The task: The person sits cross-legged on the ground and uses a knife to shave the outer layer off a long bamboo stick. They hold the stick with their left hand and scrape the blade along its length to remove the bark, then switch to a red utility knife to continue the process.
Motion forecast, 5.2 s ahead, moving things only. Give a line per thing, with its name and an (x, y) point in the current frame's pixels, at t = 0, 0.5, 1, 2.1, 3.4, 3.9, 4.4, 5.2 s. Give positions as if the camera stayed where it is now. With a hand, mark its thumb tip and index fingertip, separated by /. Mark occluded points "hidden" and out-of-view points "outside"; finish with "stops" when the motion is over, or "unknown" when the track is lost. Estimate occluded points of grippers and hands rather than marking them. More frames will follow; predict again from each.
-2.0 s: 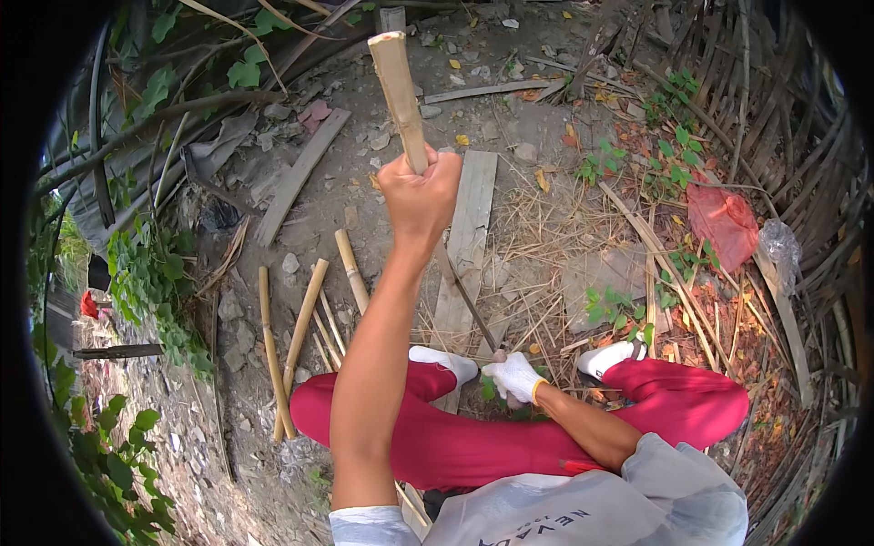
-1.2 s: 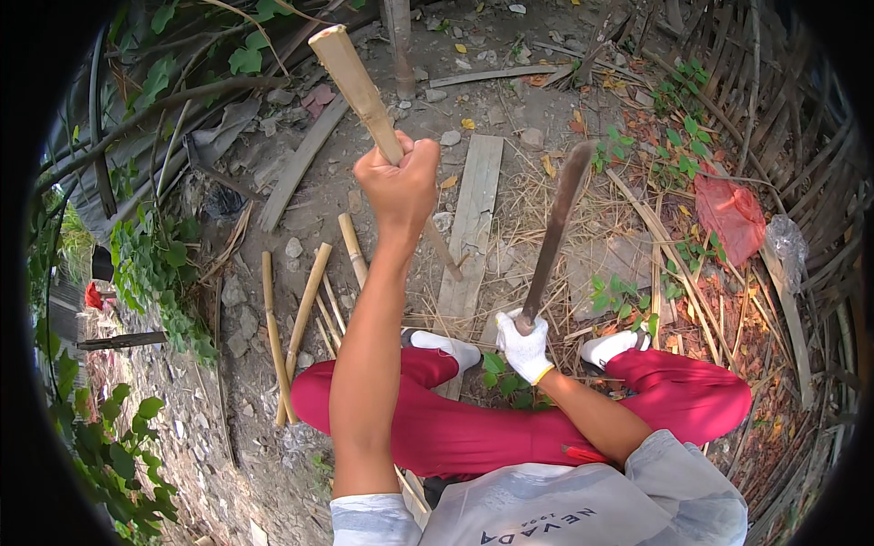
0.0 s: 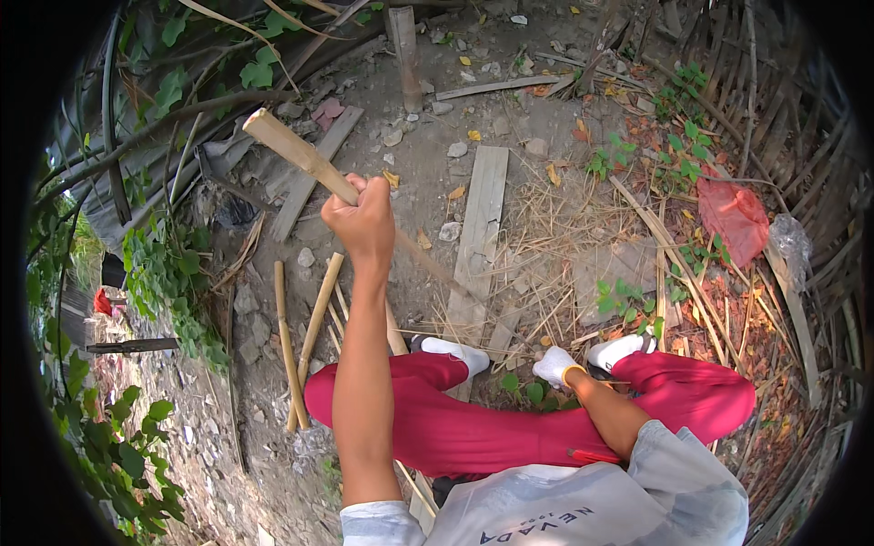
machete with wooden handle: (496, 305) (502, 302) (499, 277) (475, 270) (475, 257) (593, 179) (478, 274) (463, 284)
bamboo strip with blunt end: (358, 205) (363, 192) (376, 179) (393, 175) (371, 172) (392, 179) (386, 179) (354, 201)
left hand: (376, 179)/(368, 201) (341, 162)/(364, 173) (358, 152)/(374, 158) (392, 147)/(407, 178) (384, 138)/(393, 183) (403, 151)/(409, 185) (406, 152)/(400, 185) (370, 165)/(369, 199)
right hand: (536, 369)/(541, 370) (521, 349)/(533, 356) (513, 336)/(529, 343) (496, 338)/(511, 351) (498, 334)/(514, 347) (524, 285)/(526, 296) (492, 340)/(505, 348) (483, 342)/(498, 351)

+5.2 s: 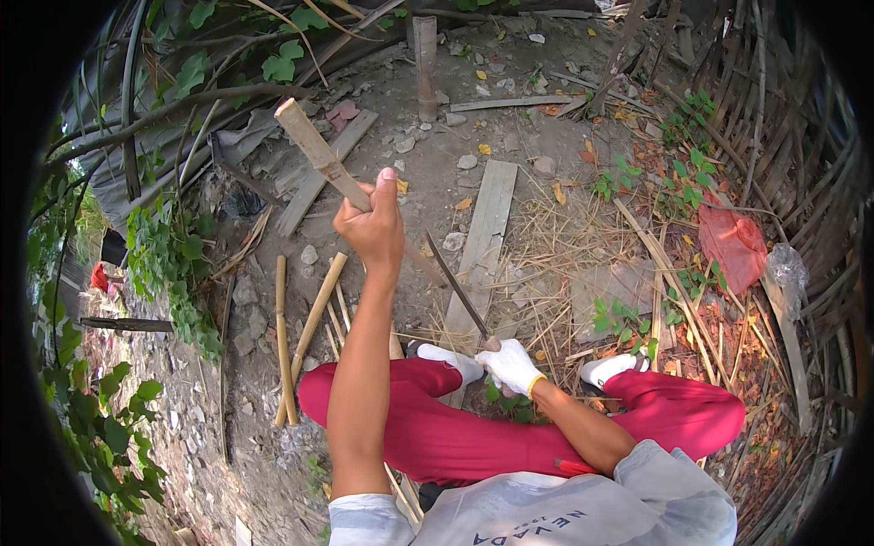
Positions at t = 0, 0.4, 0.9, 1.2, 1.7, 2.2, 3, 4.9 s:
machete with wooden handle: (463, 296) (501, 256) (448, 302) (535, 265) (527, 268) (542, 264) (530, 267) (550, 316)
bamboo strip with blunt end: (366, 205) (380, 195) (380, 246) (335, 248) (355, 258) (153, 340) hidden hidden
long bamboo strip with dark patch: (666, 273) (666, 273) (666, 273) (666, 273) (666, 273) (666, 273) (666, 273) (688, 321)
left hand: (385, 171)/(381, 204) (403, 165)/(393, 201) (396, 229)/(390, 254) (345, 222)/(346, 248) (367, 237)/(366, 259) (156, 309)/(159, 336) (252, 404)/(243, 405) (369, 329)/(365, 332)
right hand: (479, 354)/(493, 363) (501, 328)/(513, 339) (475, 357)/(489, 360) (531, 326)/(537, 335) (524, 326)/(531, 336) (533, 322)/(539, 332) (533, 324)/(541, 325) (704, 348)/(704, 345)

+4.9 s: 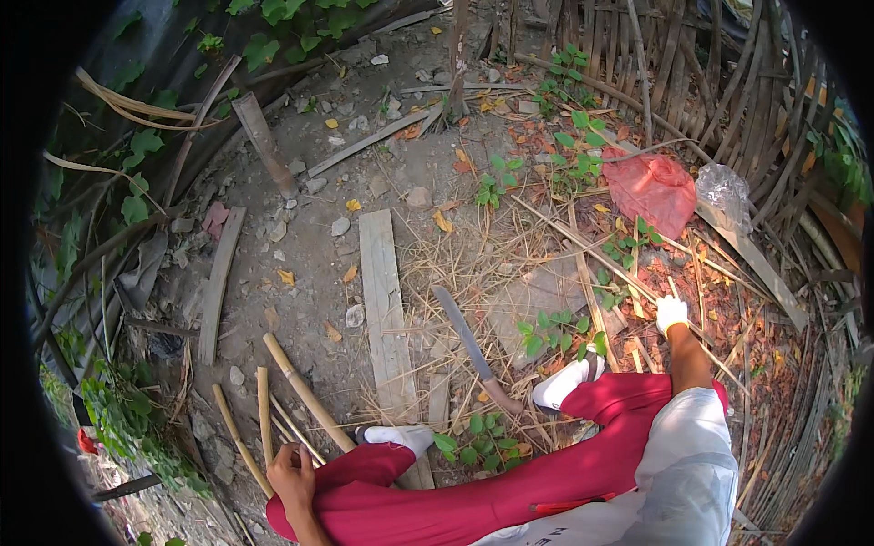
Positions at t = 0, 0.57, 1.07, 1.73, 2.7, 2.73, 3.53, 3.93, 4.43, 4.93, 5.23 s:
long bamboo strip with dark patch: (635, 284) (704, 209) (686, 225) (759, 180) (639, 289) (645, 297) (494, 296) (440, 327) (449, 335) (383, 194) (177, 267)
thin bamboo sliver: hidden (603, 147) (543, 260) (468, 376) (521, 347) stops
left hand: (301, 446)/(299, 449) (300, 452)/(296, 452) (438, 403)/(388, 349) (450, 424)/(443, 405) (390, 346)/(343, 314) (394, 354)/(351, 320) (367, 400)/(358, 385) (344, 399)/(340, 391) (356, 398)/(338, 384) (343, 368)/(289, 282) (177, 299)/(168, 250)
right hand: (662, 309)/(661, 306) (764, 229)/(762, 215) (786, 252)/(786, 233) (809, 291)/(812, 280) (722, 321)/(718, 306) (705, 324)/(700, 312) (446, 377)/(426, 350) (500, 342)/(504, 335) (523, 311)/(516, 303) (284, 293)/(302, 254) (218, 316)/(231, 207)

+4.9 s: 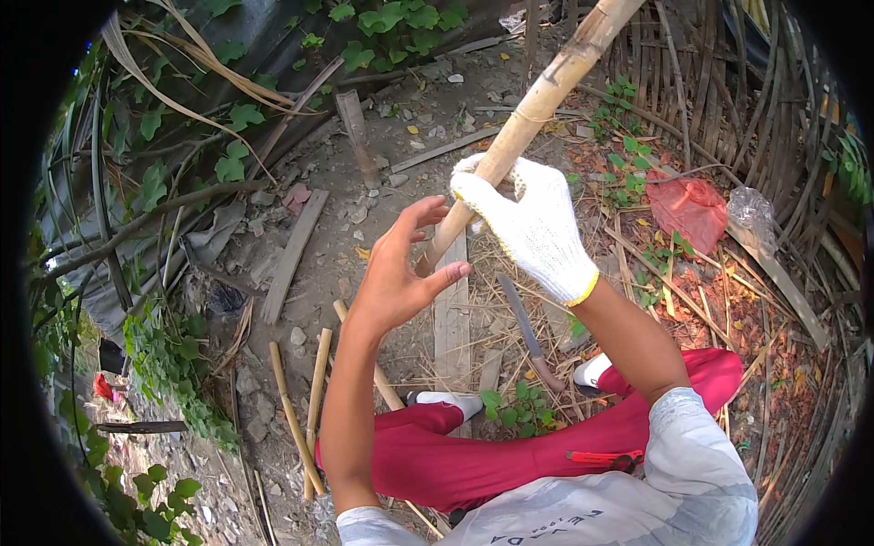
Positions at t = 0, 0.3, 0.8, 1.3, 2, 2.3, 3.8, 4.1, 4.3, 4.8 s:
machete with wooden handle: (529, 336) (529, 336) (528, 334) (529, 327) (482, 257) (449, 304) (465, 271) (447, 317) (438, 306) (411, 296)
long bamboo strip with dark patch: (492, 171) (324, 194) (259, 232) (264, 217) (309, 187) (317, 200) (309, 228) (322, 230) (333, 221) (317, 230)
left hand: (464, 265)/(439, 203) (357, 194)/(360, 161) (287, 234)/(289, 202) (232, 207)/(280, 215) (306, 165)/(328, 178) (319, 176)/(331, 200) (323, 194)/(324, 220) (342, 198)/(340, 223) (355, 190)/(353, 217) (333, 195)/(330, 224)
right hand: (464, 187)/(464, 179) (413, 195)/(428, 142) (541, 384)/(554, 370) (546, 365)/(556, 349) (517, 331)/(523, 331) (489, 361)/(504, 368) (485, 350)/(494, 351) (482, 368)/(500, 369) (469, 362)/(489, 360) (463, 367)/(476, 359)

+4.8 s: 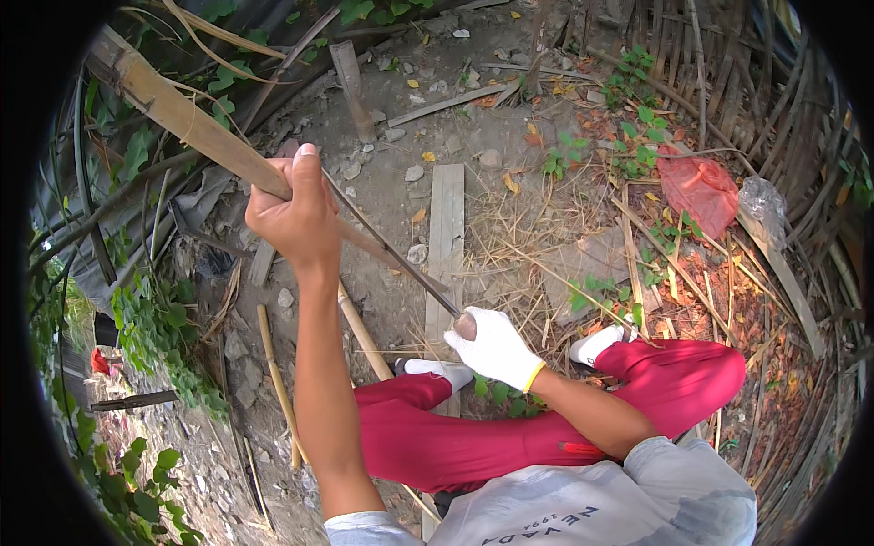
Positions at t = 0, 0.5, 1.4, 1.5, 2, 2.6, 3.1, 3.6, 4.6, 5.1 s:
machete with wooden handle: (400, 259) (415, 280) (395, 282) (353, 285) (328, 291) (414, 289) (414, 292) (439, 303) (394, 275) (373, 279)
long bamboo strip with dark patch: (284, 188) (268, 212) (249, 245) (247, 254) (242, 274) (263, 269) (258, 278) (263, 269) (243, 246) (247, 259)
left hand: (303, 147)/(299, 181) (288, 193)/(263, 222) (256, 243)/(238, 258) (257, 253)/(239, 264) (253, 283)/(234, 286) (289, 288)/(260, 284) (274, 294)/(249, 290) (270, 296)/(249, 289) (212, 207)/(233, 246) (230, 211)/(235, 256)
right hand: (453, 339)/(468, 330) (449, 346)/(467, 346) (434, 349)/(446, 344) (421, 353)/(436, 348) (409, 360)/(423, 353) (446, 354)/(459, 346) (455, 348)/(464, 343) (467, 351)/(470, 346) (430, 340)/(450, 351) (410, 336)/(421, 340)

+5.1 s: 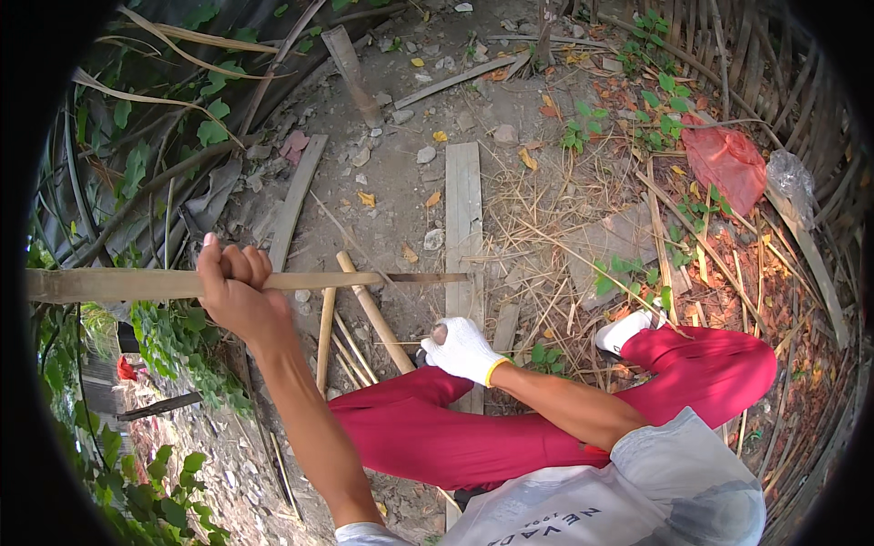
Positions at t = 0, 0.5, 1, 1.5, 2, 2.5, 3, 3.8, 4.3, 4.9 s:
machete with wooden handle: (382, 276) (338, 277) (394, 265) (412, 264) (418, 277) (431, 277) (460, 292) (484, 295) (478, 301) (425, 246)
long bamboo strip with dark patch: (235, 283) (240, 291) (261, 284) (252, 289) (239, 287) (249, 263) (254, 257) (256, 223) (246, 233) (281, 212)
left hand: (210, 235)/(222, 281) (213, 239)/(227, 286) (229, 234)/(245, 282) (222, 243)/(238, 288) (212, 238)/(230, 283) (234, 220)/(249, 267) (240, 211)/(261, 255) (249, 173)/(267, 216) (247, 184)/(261, 226) (272, 168)/(304, 212)
right hand: (424, 334)/(437, 337) (406, 339)/(424, 341) (431, 335)/(441, 336) (438, 331)/(448, 333) (448, 333)/(461, 332) (457, 339)/(470, 335) (471, 336)/(489, 343) (497, 348)/(510, 353) (493, 347)/(508, 357) (449, 318)/(471, 326)

